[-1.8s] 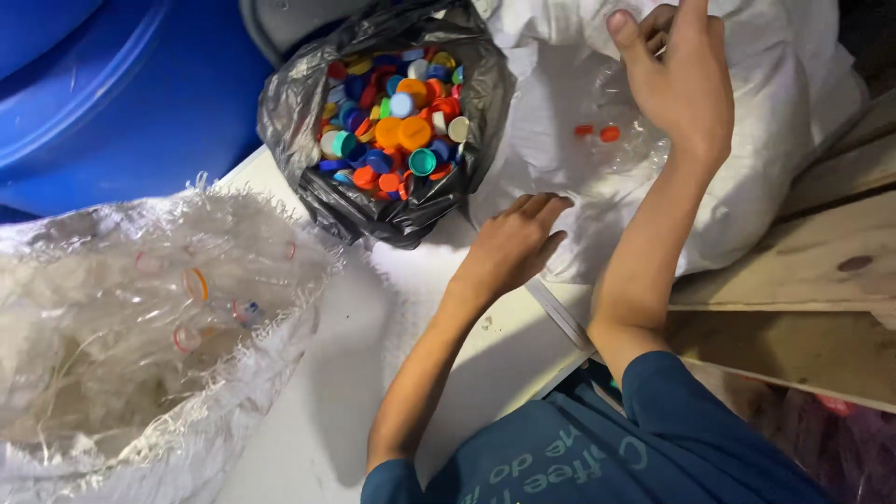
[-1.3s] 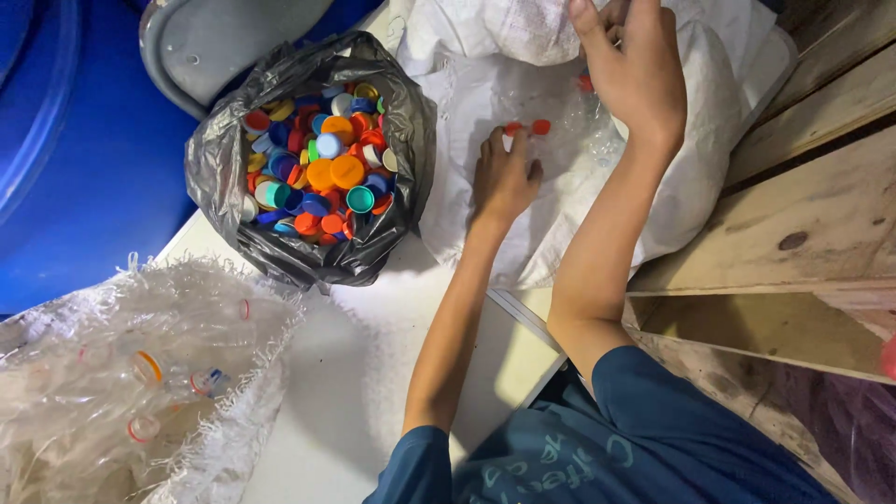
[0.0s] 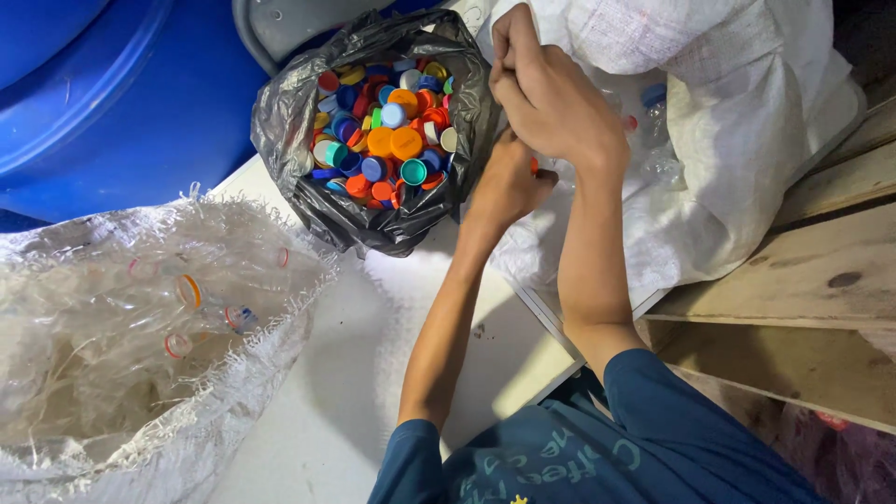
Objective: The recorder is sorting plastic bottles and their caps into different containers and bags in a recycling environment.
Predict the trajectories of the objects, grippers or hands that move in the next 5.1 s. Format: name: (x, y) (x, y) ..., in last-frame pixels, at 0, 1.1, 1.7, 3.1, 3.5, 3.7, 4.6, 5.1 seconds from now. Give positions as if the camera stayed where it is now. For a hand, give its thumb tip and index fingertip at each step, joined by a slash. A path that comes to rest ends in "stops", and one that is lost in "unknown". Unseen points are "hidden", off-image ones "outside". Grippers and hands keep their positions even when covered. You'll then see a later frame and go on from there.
small clear plastic bottle with orange neck ring: (554, 175) (439, 156) (436, 160) (350, 205) (344, 199) (338, 195) (355, 259) (350, 279)
orange bottle cap: (533, 165) (413, 168) (409, 175) (315, 147) (342, 146) (351, 140) (366, 192) (359, 225)
white woven sack of capped bottles: (672, 147) (594, 144) stops
left hand: (551, 179)/(544, 140) (334, 233)/(311, 233) (283, 231)/(265, 246) (353, 201)/(319, 170) (347, 208)/(322, 168) (332, 212)/(312, 165) (360, 225)/(354, 212) (348, 258)/(373, 234)
right hand: (497, 75)/(506, 48) (411, 190)/(399, 126) (406, 192)/(395, 124) (325, 169)/(305, 142) (316, 180)/(318, 142) (318, 164)/(331, 131) (333, 218)/(347, 190) (350, 251)/(327, 234)

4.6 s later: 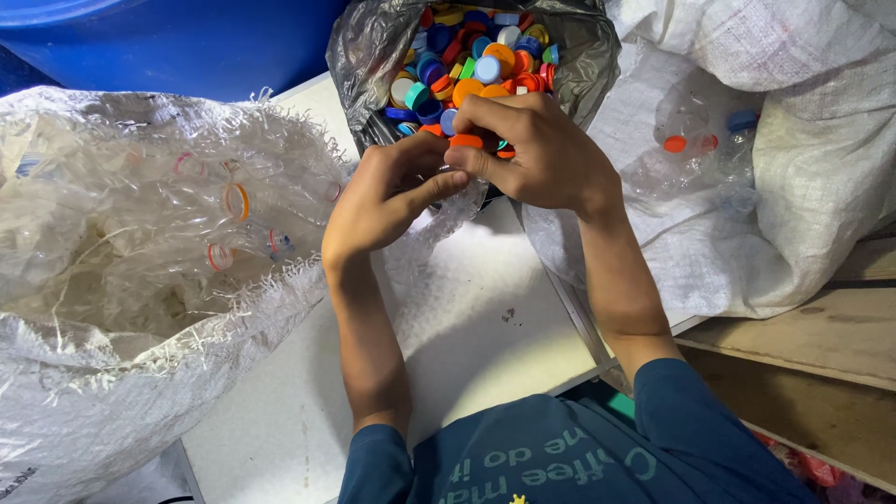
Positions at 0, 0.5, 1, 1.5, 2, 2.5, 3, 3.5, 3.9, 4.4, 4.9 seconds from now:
small clear plastic bottle with orange neck ring: (441, 210) (430, 230) (396, 179) (386, 173) (335, 162) (291, 212) (176, 248) hidden hidden hidden hidden
orange bottle cap: (466, 143) (459, 175) (470, 123) hidden hidden hidden hidden hidden hidden hidden hidden
crumpled clear plastic bottle: hidden hidden hidden hidden hidden hidden hidden hidden (370, 237) (396, 318) (393, 359)
frayed white woven sack of uncapped bottles: (154, 280) (154, 280) (154, 280) (154, 280) (154, 280) (154, 280) (154, 280) (154, 280) (154, 280) (154, 280) (120, 308)
left hand: (464, 175)/(454, 161) (440, 207)/(467, 189) (414, 167)/(405, 129) (410, 170)/(392, 129) (349, 164)/(302, 135) (96, 237)/outside (50, 281)/outside (173, 246)/(113, 228) (205, 226)/(144, 207) (418, 268)/(396, 241) (407, 342)/(379, 277)
right hand: (447, 159)/(464, 134) (474, 196)/(444, 173) (472, 131)/(457, 108) (445, 137)/(430, 104) (387, 201)/(366, 130) (338, 224)/(341, 181) (166, 276)/(157, 246) (208, 184)/(180, 171) (352, 206)/(304, 135) (347, 215)/(281, 136) (303, 213)/(290, 146)

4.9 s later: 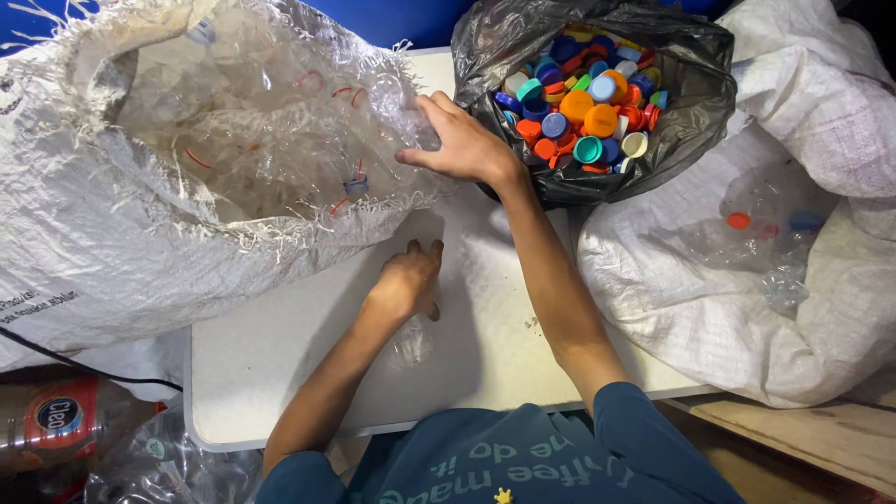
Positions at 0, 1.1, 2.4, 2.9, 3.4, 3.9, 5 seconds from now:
clear wide-mouth bottle with yellow-orange ring: hidden (342, 89) (291, 70) (304, 78) (327, 93) (314, 110) (322, 102)
crumpled clear plastic bottle: (413, 329) (385, 86) hidden hidden hidden hidden hidden
left hand: (433, 319)/(429, 249) (368, 120)/(362, 42) (311, 92)/(267, 33) (324, 106)/(317, 71) (409, 180)/(367, 93) (389, 168)/(363, 104) (407, 190)/(371, 119)
right hand: (403, 161)/(416, 97) (377, 89)/(397, 68) (406, 97)/(393, 68) (365, 112)/(383, 75) (366, 97)/(402, 100) (381, 122)/(421, 120) (372, 121)/(367, 84)

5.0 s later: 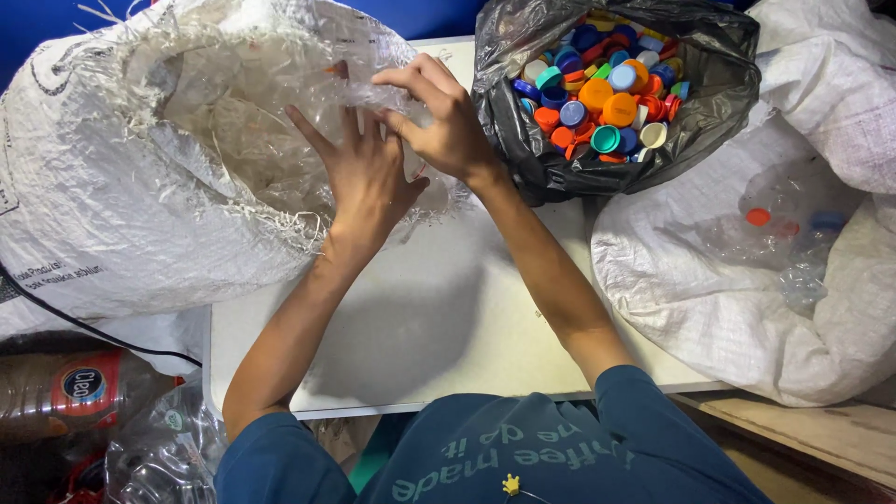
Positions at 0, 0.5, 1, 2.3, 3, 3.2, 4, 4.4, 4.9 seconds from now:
clear wide-mouth bottle with yellow-orange ring: (333, 98) (321, 94) hidden (324, 106) (276, 70) (294, 133) (238, 141) (229, 158) (281, 177)
frayed white woven sack of uncapped bottles: (210, 161) (223, 163) (232, 161) (213, 169) (188, 178) (182, 176) (179, 175) (191, 176) (206, 175)
left hand: (417, 187)/(382, 115) (378, 166)/(371, 111) (420, 189)/(401, 137) (403, 217)/(401, 215) (409, 233)/(405, 236) (389, 229)/(387, 229) (408, 247)/(416, 229) (408, 238)/(411, 220) (412, 233)/(421, 209)
right hand: (383, 118)/(378, 81) (420, 134)/(418, 106) (418, 136)/(420, 94) (382, 150)/(386, 85) (317, 158)/(332, 56) (336, 176)/(334, 94) (261, 170)/(224, 106) (274, 195)/(209, 127) (468, 164)/(430, 106)

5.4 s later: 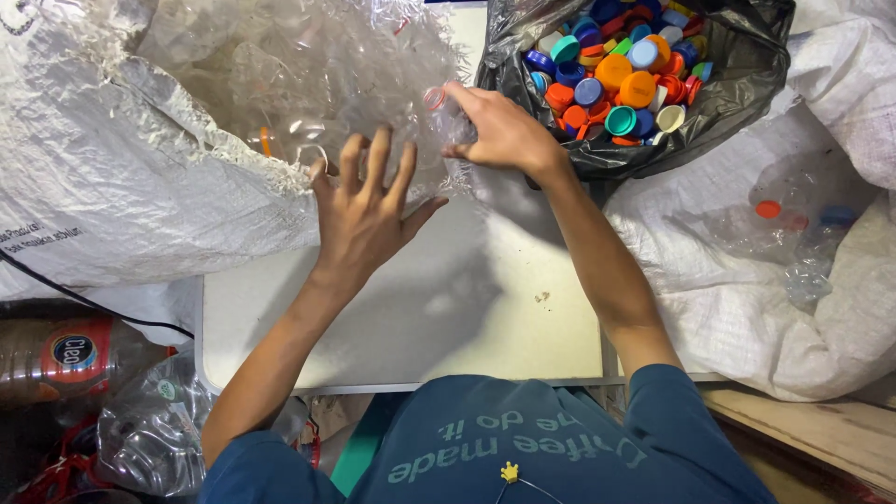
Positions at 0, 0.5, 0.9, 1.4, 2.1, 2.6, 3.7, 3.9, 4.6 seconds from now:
frayed white woven sack of uncapped bottles: (203, 140) (191, 143) (177, 146) (146, 154) (152, 151) (152, 151) (164, 148) (171, 151) (185, 147)
left hand: (441, 199)/(409, 151) (365, 151)/(306, 106) (291, 162)/(243, 178) (327, 192)/(256, 196) (337, 168)/(268, 117) (351, 179)/(298, 138) (415, 207)/(412, 191) (405, 205)/(411, 187) (405, 205)/(415, 191)
right hand: (444, 156)/(442, 88) (391, 139)/(390, 75) (321, 147)/(337, 83) (272, 122)/(266, 45) (325, 116)/(310, 80) (443, 152)/(439, 76) (379, 20)/outside (370, 54)/outside (396, 45)/(402, 18)

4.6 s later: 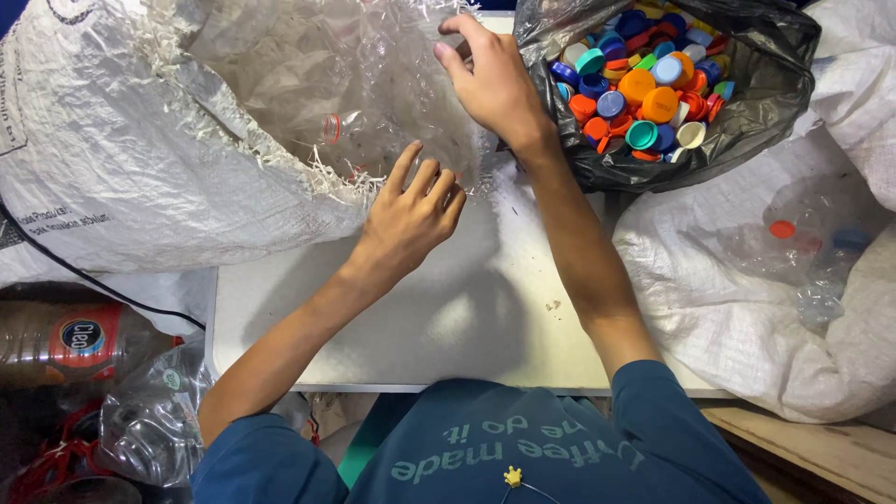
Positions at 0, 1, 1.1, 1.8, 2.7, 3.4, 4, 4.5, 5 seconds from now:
clear plastic bottle with red cap: (759, 251) (759, 251) (759, 251) (759, 251) (759, 251) (759, 251) (796, 279) (816, 294) outside
frayed white woven sack of uncapped bottles: (224, 133) (220, 130) (214, 131) (206, 136) (254, 129) stops
left hand: (434, 204)/(445, 191) (432, 209)/(429, 208) (431, 210)/(427, 211) (429, 195)/(401, 158) (423, 182)/(373, 141) (458, 210)/(435, 187) (593, 270)/(591, 256) (770, 318)/(819, 283) (816, 277)/(849, 244)
right hand: (437, 48)/(444, 23) (383, 88)/(387, 8) (378, 81)/(371, 8) (419, 97)/(400, 15) (395, 104)/(427, 25) (481, 111)/(482, 35) (762, 182)/(766, 148) (808, 320)/(846, 278) outside

